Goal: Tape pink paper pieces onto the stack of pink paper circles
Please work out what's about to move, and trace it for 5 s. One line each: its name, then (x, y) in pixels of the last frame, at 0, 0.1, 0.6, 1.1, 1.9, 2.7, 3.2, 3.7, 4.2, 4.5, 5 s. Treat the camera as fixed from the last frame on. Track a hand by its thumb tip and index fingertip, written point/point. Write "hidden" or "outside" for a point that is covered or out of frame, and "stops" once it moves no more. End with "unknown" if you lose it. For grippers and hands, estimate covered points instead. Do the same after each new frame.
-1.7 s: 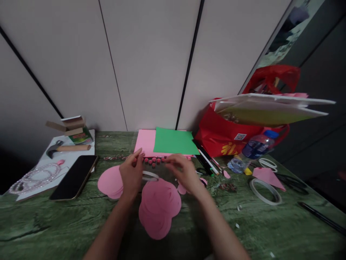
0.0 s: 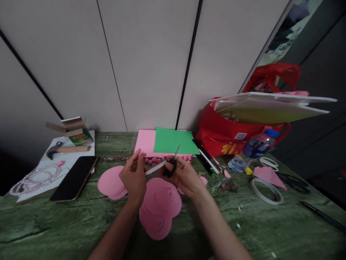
thin white tape roll: (155, 168) (157, 169) (160, 168) (154, 164) (151, 164) (145, 163) (144, 164) (146, 165) (147, 166) (148, 166) (145, 166)
small black-handled scissors: (172, 163) (174, 163) (178, 160) (169, 172) (165, 176) (168, 175) (169, 167) (167, 175) (166, 173) (169, 172) (196, 171)
small rolled pink paper rose: (141, 154) (146, 154) (151, 156) (146, 156) (139, 156) (128, 153) (128, 152) (129, 152) (131, 153) (132, 153) (136, 152)
left hand: (144, 155)/(140, 149) (149, 157)/(145, 150) (153, 160)/(150, 152) (148, 160)/(144, 153) (141, 162)/(139, 154) (130, 154)/(124, 148) (130, 153)/(124, 148) (130, 153)/(124, 148) (132, 155)/(127, 148) (133, 155)/(127, 148) (136, 156)/(137, 148)
right hand: (167, 164)/(169, 158) (169, 163)/(172, 157) (170, 161)/(169, 154) (157, 179)/(163, 162) (153, 181)/(161, 166) (162, 183)/(160, 162) (171, 172)/(160, 158) (161, 184)/(161, 162) (160, 185)/(159, 165) (164, 181)/(161, 168) (201, 177)/(193, 166)

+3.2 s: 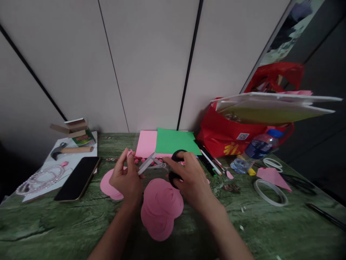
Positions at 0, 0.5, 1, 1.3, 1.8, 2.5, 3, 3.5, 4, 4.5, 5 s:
thin white tape roll: (146, 164) (148, 165) (149, 166) (150, 166) (147, 166) (149, 174) (151, 169) (153, 170) (147, 168) (145, 188) (140, 203)
small black-handled scissors: (171, 167) (169, 175) (168, 173) (171, 172) (198, 171) (200, 186) hidden hidden hidden hidden hidden
small rolled pink paper rose: (130, 152) (131, 152) (133, 154) (134, 153) (138, 152) (142, 154) (136, 152) (140, 152) (138, 152) (150, 159) (164, 167)
left hand: (132, 154)/(127, 148) (132, 154)/(127, 148) (135, 155)/(129, 149) (135, 155)/(129, 148) (138, 156)/(139, 149) (142, 158)/(145, 152) (138, 153)/(133, 146) (141, 154)/(137, 147) (138, 155)/(138, 147) (145, 171)/(149, 176) (165, 169)/(170, 164)
right hand: (173, 172)/(162, 158) (163, 184)/(163, 163) (162, 186)/(161, 165) (166, 182)/(163, 168) (204, 178)/(195, 167) (195, 174)/(191, 173) (168, 170)/(167, 169) (165, 166)/(166, 173) (182, 156)/(180, 162) (174, 159)/(174, 165) (169, 166)/(170, 173)

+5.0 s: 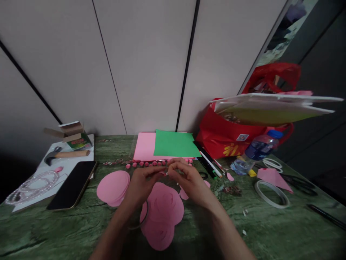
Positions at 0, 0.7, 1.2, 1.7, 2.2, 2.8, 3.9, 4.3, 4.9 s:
right hand: (169, 171)/(169, 179) (169, 177)/(170, 185) (168, 176)/(170, 181) (168, 170)/(169, 169) (170, 169)/(174, 168) (171, 170)/(165, 172) stops

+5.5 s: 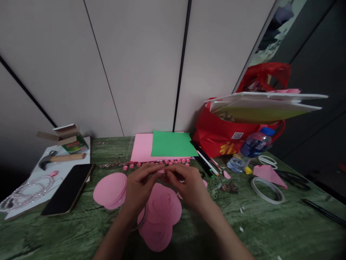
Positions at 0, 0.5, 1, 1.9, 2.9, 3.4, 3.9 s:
left hand: (161, 173)/(165, 167) (161, 173)/(162, 166) (158, 171)/(159, 163) (163, 173)/(163, 167) (164, 177)/(162, 163) (165, 177)/(164, 168) (163, 175)/(162, 171)
right hand: (168, 172)/(162, 177) (171, 168)/(167, 174) (171, 173)/(170, 175) (171, 175)/(168, 176) (161, 181)/(155, 173) (161, 179)/(155, 168) (163, 178)/(156, 169)

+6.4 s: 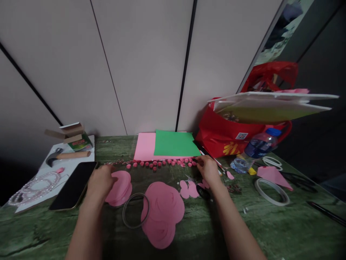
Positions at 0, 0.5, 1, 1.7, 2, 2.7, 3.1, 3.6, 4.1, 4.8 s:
spiral-cut pink paper circle: (169, 199) (169, 199) (169, 199) (169, 200) (167, 192) (162, 166) (167, 175) (165, 173) (164, 181) (161, 186)
left hand: (116, 176)/(117, 171) (118, 186)/(114, 174) (115, 183)/(112, 172) (155, 177)/(155, 181) (166, 192)/(165, 190) (160, 166)/(156, 170) (162, 170)/(162, 168) (157, 164)/(157, 166) (162, 169)/(161, 170) (167, 169)/(165, 174)
right hand: (198, 163)/(194, 160) (169, 206)/(162, 190) (176, 199)/(170, 188) (176, 190)/(172, 190) (172, 184)/(168, 183) (171, 167)/(173, 160) (170, 169)/(170, 162) (168, 171)/(169, 163) (168, 175)/(164, 167) (168, 169)/(167, 171)

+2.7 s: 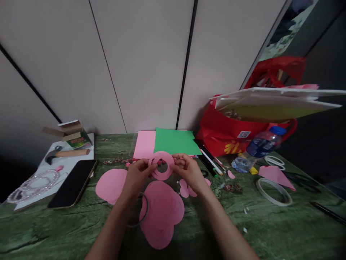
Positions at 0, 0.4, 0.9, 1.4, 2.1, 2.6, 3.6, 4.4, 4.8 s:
spiral-cut pink paper circle: (161, 165) (166, 175) (164, 172) (163, 180) (160, 186) (158, 188) (160, 183) stops
left hand: (159, 164)/(155, 169) (161, 169)/(161, 166) (155, 163)/(156, 164) (160, 168)/(160, 169) (166, 168)/(164, 173) (164, 167)/(163, 170) stops
right hand: (170, 166)/(172, 158) (169, 168)/(169, 161) (167, 170)/(168, 162) (167, 174)/(163, 166) (167, 167)/(166, 170) (167, 168)/(165, 171) (164, 171)/(166, 169) (167, 168)/(165, 167) (166, 173)/(169, 167)

